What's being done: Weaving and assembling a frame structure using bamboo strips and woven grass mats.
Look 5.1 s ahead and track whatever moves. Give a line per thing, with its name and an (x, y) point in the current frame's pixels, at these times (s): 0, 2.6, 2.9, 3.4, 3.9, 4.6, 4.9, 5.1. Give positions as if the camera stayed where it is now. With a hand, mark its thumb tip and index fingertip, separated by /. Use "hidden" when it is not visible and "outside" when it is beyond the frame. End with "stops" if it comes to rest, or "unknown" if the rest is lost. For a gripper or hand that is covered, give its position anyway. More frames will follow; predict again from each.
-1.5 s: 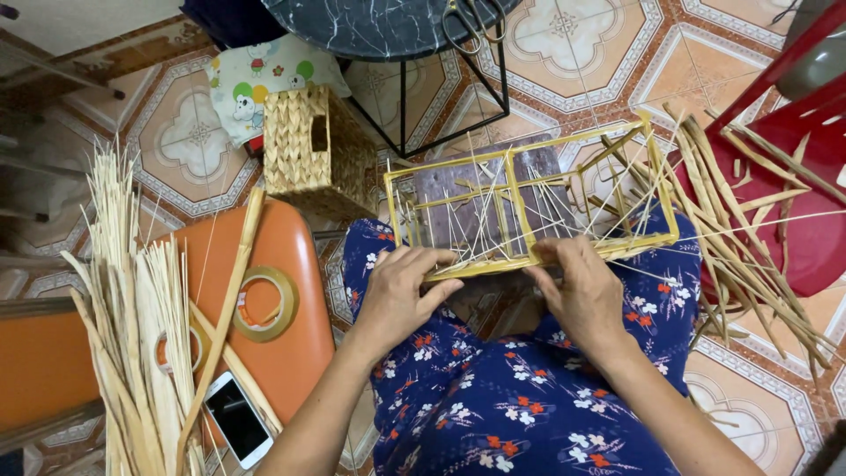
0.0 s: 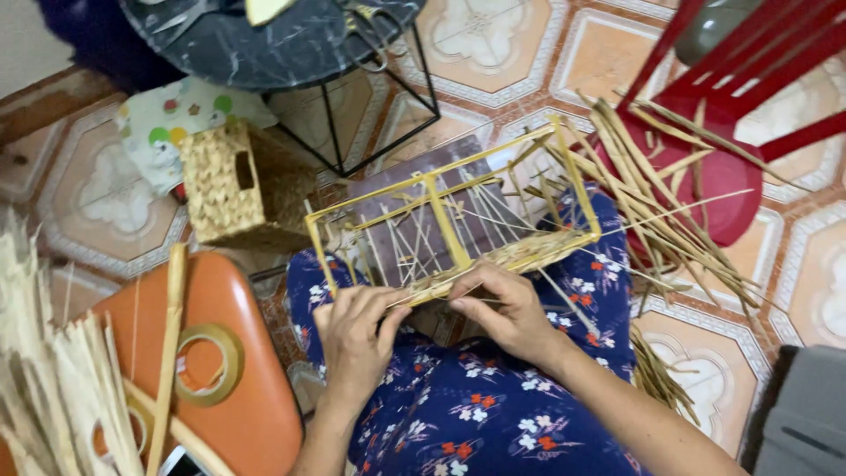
yellow wire basket frame, partly woven: (452, 218) (426, 227) (435, 228) (426, 234) stops
large brass-handled scissors: (362, 24) hidden (566, 370) (664, 391) (510, 344) (475, 335) (469, 336) (510, 344)
left hand: (411, 309)/(406, 294) (412, 286)/(409, 283) (415, 284)/(412, 285) (401, 285)/(406, 278) (411, 275)/(413, 271) (420, 285)/(419, 284) (419, 282)/(419, 282) (409, 273)/(410, 264)

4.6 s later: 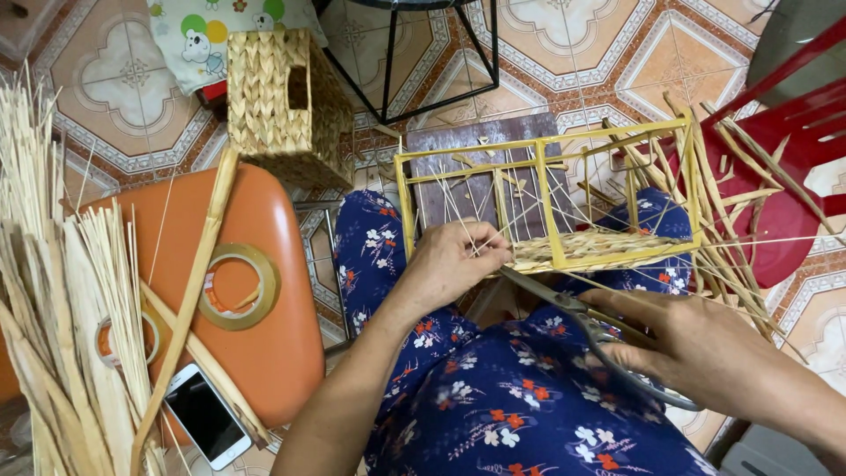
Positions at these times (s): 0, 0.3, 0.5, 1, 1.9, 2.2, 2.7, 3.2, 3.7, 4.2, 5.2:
yellow wire basket frame, partly woven: (547, 205) (547, 203) (548, 207) (549, 204) (548, 202) (548, 202) (545, 204) (544, 204) (547, 213) (556, 197) (530, 172)
large brass-handled scissors: (595, 321) (587, 321) (616, 338) (674, 306) (618, 281) (615, 284) (600, 284) (615, 273) outside outside outside
left hand: (507, 256)/(501, 255) (506, 253)/(501, 253) (496, 241)/(495, 232) (514, 258)/(504, 263) (506, 243)/(498, 243) (504, 243)/(499, 242) (502, 246)/(497, 240) (500, 247)/(496, 241) (507, 262)/(505, 263) (441, 294)/(431, 275) (522, 243)/(535, 220)
right hand: (596, 355)/(594, 301) (592, 350)/(582, 293) (629, 373)/(613, 304) (683, 359)/(673, 294) (617, 315)/(591, 266) (615, 309)/(593, 269) (605, 308)/(586, 269) (624, 300)/(601, 266) (825, 176)/(803, 130) outside outside

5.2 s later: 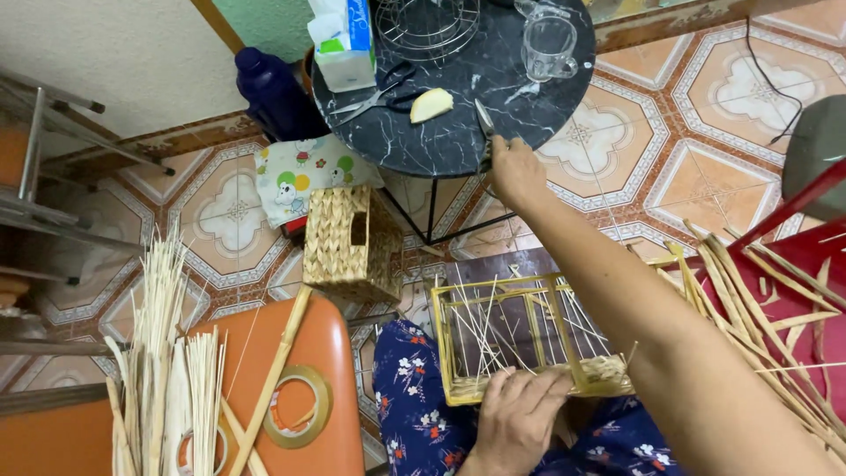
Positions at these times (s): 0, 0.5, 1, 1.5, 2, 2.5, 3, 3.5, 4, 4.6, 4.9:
yellow wire basket frame, partly woven: (555, 333) (566, 325) (594, 345) (600, 354) (574, 352) (570, 351) (598, 365) (572, 351) (568, 352) (576, 353) (595, 355)
left hand: (557, 395)/(566, 373) (552, 392)/(560, 379) (562, 405)/(574, 390) (646, 412)/(637, 390) (621, 390)/(610, 391) (618, 388)/(605, 392) (668, 434)/(654, 401) (674, 396)/(660, 395) (661, 390)/(649, 392) (661, 396)/(668, 406) (675, 415)/(669, 393)
right hand: (494, 169)/(497, 142) (520, 112)/(514, 109) unknown

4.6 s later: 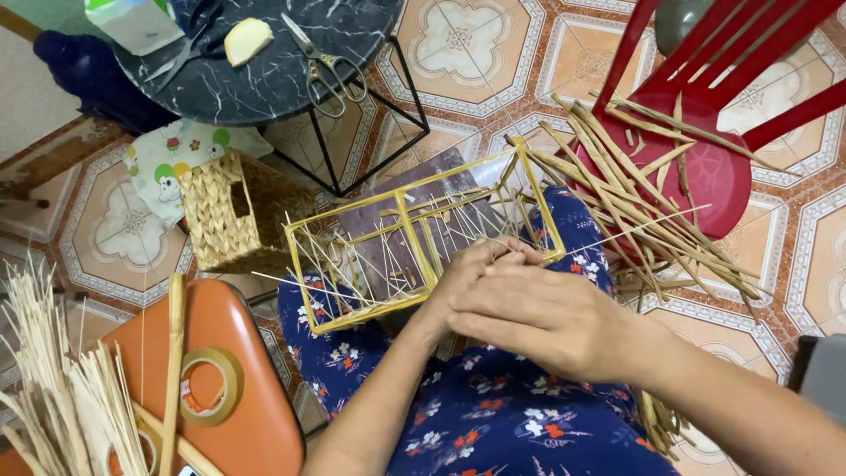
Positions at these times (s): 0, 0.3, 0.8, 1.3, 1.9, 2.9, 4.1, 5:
large brass-handled scissors: (321, 63) (321, 63) (321, 63) (321, 63) (321, 63) (321, 63) (321, 63) (298, 59)
left hand: (512, 255)/(524, 261) (520, 266)/(517, 249) (525, 267)/(522, 260) (531, 275)/(522, 264) (523, 265)/(515, 264) (487, 201)/(496, 209) (466, 280)/(467, 274) (470, 286)/(472, 273)
right hand: (494, 303)/(473, 291) (542, 261)/(504, 241) (550, 264)/(549, 253) (549, 272)/(553, 260) (554, 266)/(573, 269) (579, 274)/(576, 273) (547, 260)/(540, 255) (341, 102)/(342, 83)

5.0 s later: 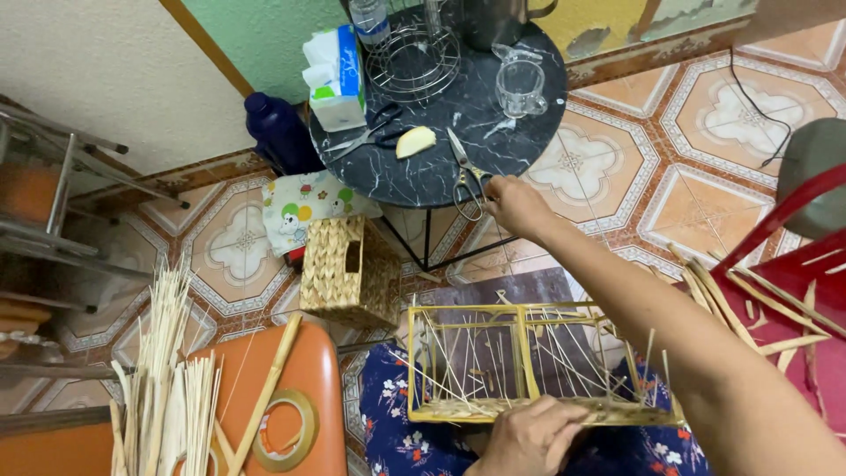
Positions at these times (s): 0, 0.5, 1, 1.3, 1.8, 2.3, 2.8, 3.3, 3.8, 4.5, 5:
yellow wire basket frame, partly woven: (535, 364) (530, 365) (550, 350) (543, 346) (531, 342) (533, 343) (533, 345) (534, 347) (537, 350) (538, 361) (538, 361)
large brass-handled scissors: (468, 172) (499, 190) outside outside outside outside outside outside outside (658, 472) (453, 452)
left hand: (577, 428)/(582, 415) (573, 429)/(578, 417) (612, 469)/(592, 459) (657, 405)/(668, 398) (641, 387)/(634, 395) (647, 395)/(637, 395) (638, 388)/(632, 379) (626, 393)/(626, 377) (628, 399)/(624, 385) outside (457, 462)/(469, 431)
right hand: (484, 209)/(489, 193) (512, 206)/(513, 178) outside outside outside outside/(743, 465) outside/(735, 474) outside/(732, 472) outside/(732, 460) outside/(675, 450) (716, 459)/(716, 430)

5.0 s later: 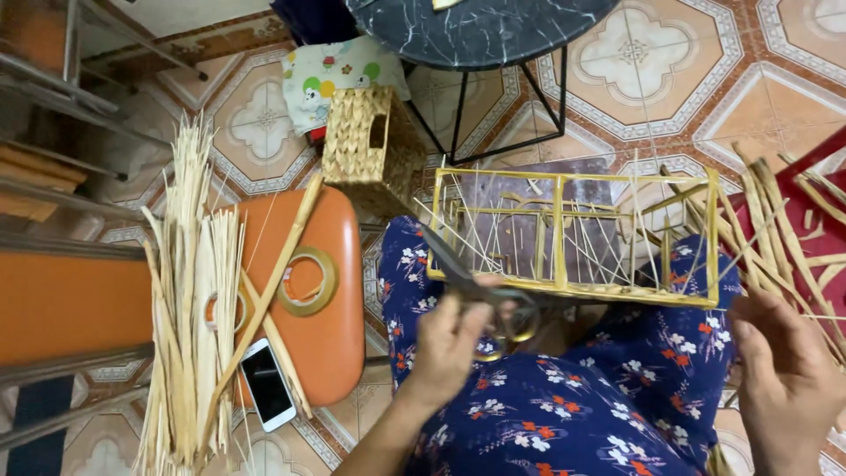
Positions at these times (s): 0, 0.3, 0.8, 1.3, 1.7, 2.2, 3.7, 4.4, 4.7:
yellow wire basket frame, partly woven: (568, 235) (573, 234) (562, 222) (560, 224) (560, 219) (557, 214) (565, 226) stops
large brass-handled scissors: (476, 294) (303, 264) (286, 279) (287, 288) stops
left hand: (479, 302)/(492, 280) (310, 268)/(311, 266) (335, 272)/(331, 262) (612, 295)/(616, 263) (613, 290)/(611, 281) (616, 282)/(615, 277) (516, 282)/(509, 272) (498, 276)/(495, 261) (481, 290)/(483, 275)
right hand: (740, 325)/(750, 300) (670, 306)/(693, 265) (661, 287)/(664, 269) (661, 292)/(663, 271) (643, 297)/(640, 280) (639, 293)/(636, 276) (592, 319)/(584, 300) (523, 281)/(527, 255) (530, 280)/(531, 273)

